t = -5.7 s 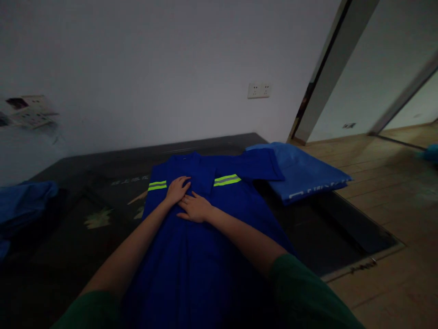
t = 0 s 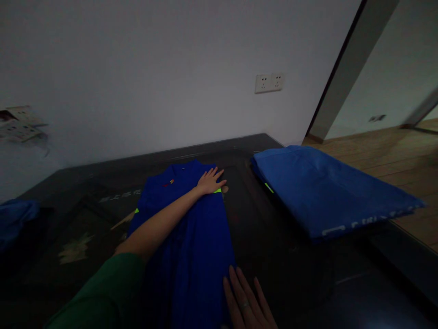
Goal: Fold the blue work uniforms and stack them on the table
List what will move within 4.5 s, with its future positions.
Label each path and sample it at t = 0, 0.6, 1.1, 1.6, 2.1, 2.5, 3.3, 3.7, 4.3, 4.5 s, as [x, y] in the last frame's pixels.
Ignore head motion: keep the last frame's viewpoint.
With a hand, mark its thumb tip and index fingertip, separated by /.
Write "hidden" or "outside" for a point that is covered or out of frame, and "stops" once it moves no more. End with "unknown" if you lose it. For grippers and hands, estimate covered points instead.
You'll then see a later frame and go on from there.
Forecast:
royal blue work shirt with reflective stripes: [186, 233] [184, 285] [180, 293] outside outside outside outside [185, 292] [175, 269] [172, 268]
left hand: [226, 180]/[224, 171] [231, 221]/[229, 203] [236, 248]/[234, 220] unknown

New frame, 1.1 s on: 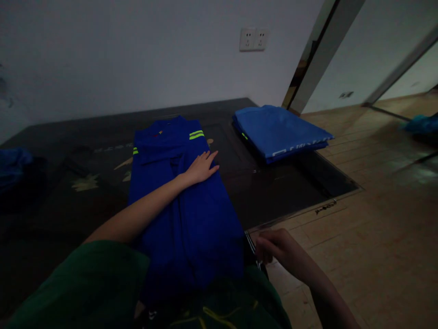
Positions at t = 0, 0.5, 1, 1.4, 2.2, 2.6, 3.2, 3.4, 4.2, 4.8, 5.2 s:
royal blue work shirt with reflective stripes: [181, 194] [183, 210] [183, 206] [179, 202] [181, 200] [184, 195] [176, 181] [174, 180] [177, 179] [177, 176] [181, 176]
right hand: [250, 237]/[252, 256] [240, 257]/[231, 253] [240, 266]/[239, 256] [210, 290]/[195, 292] [214, 295]/[194, 286] [199, 220]/[189, 218] [181, 153]/[177, 156] [177, 156]/[174, 159] [174, 157]/[170, 158] [180, 148]/[180, 140] [189, 134]/[192, 129]

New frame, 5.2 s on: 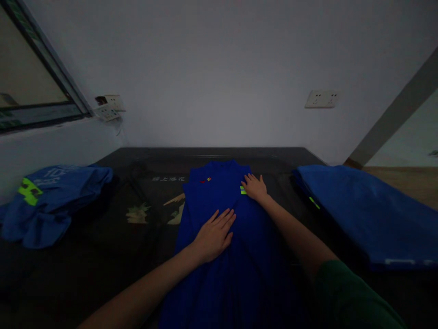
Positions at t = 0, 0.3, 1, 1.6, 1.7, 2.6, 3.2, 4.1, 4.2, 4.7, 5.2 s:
royal blue work shirt with reflective stripes: [227, 236] [228, 236] [226, 242] [228, 245] [229, 245] [229, 247] [227, 249] stops
left hand: [232, 233]/[239, 217] [232, 234]/[238, 218] [225, 227]/[229, 216] [225, 221]/[231, 215] [229, 222]/[233, 213] [228, 209]/[228, 216] [225, 225]/[228, 223] [226, 236]/[232, 229] [227, 238]/[232, 231] [229, 242]/[235, 231] [227, 245]/[233, 234]
right hand: [241, 182]/[244, 176] [244, 178]/[245, 173] [236, 213]/[233, 213] [240, 211]/[238, 211] [240, 211]/[239, 211] [235, 210]/[231, 207] [232, 211]/[232, 209] [227, 211]/[226, 210] [227, 212]/[226, 209] [237, 207]/[236, 196] [225, 214]/[227, 211]

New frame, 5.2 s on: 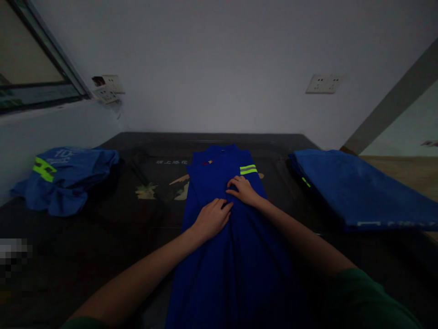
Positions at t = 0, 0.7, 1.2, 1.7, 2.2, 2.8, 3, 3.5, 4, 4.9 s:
left hand: [228, 213]/[233, 205] [215, 202]/[219, 200] [220, 207]/[224, 203] [227, 207]/[231, 202] [231, 213]/[235, 205] [229, 209]/[232, 198] [228, 206]/[232, 196] [233, 187]/[232, 189] [232, 191]/[231, 184] [228, 203]/[235, 195]
right hand: [226, 191]/[227, 188] [223, 185]/[228, 187] [223, 184]/[228, 187] [222, 187]/[225, 183] [239, 175]/[239, 168] [231, 180]/[233, 182] [228, 181]/[231, 185] [230, 179]/[232, 184] [229, 181]/[231, 185] [238, 176]/[237, 170]

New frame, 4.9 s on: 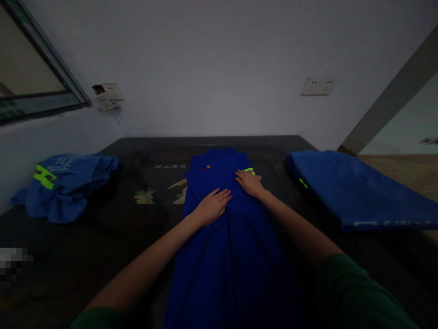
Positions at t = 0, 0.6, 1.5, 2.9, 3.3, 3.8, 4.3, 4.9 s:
left hand: [226, 206]/[233, 198] [227, 210]/[235, 201] [233, 192]/[231, 192] [224, 208]/[229, 209] [224, 209]/[227, 208] [221, 208]/[226, 207] [200, 176]/[198, 169] [206, 176]/[206, 168]
right hand: [236, 178]/[235, 173] [238, 180]/[235, 172] [238, 180]/[235, 172] [224, 188]/[226, 190] [223, 189]/[225, 190] [223, 189]/[226, 190] [223, 190]/[222, 182] [235, 170]/[237, 162]

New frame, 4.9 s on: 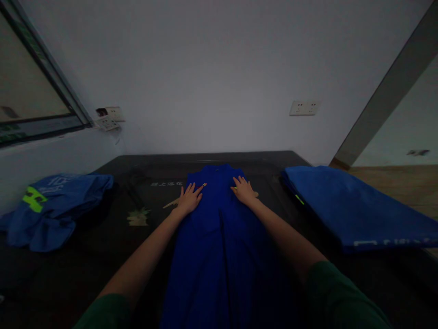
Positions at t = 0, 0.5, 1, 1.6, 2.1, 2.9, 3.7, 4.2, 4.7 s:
royal blue work shirt with reflective stripes: [222, 236] [224, 236] [223, 238] [224, 266] [227, 275] [233, 309] outside [255, 274] [235, 252]
left hand: [202, 194]/[202, 187] [206, 193]/[208, 185] [220, 224]/[217, 206] [218, 308]/[228, 280] outside outside outside [188, 211]/[189, 194] [195, 201]/[197, 202]
right hand: [232, 188]/[233, 179] [232, 188]/[232, 182] [214, 201]/[213, 191] [233, 211]/[228, 204] outside outside unknown

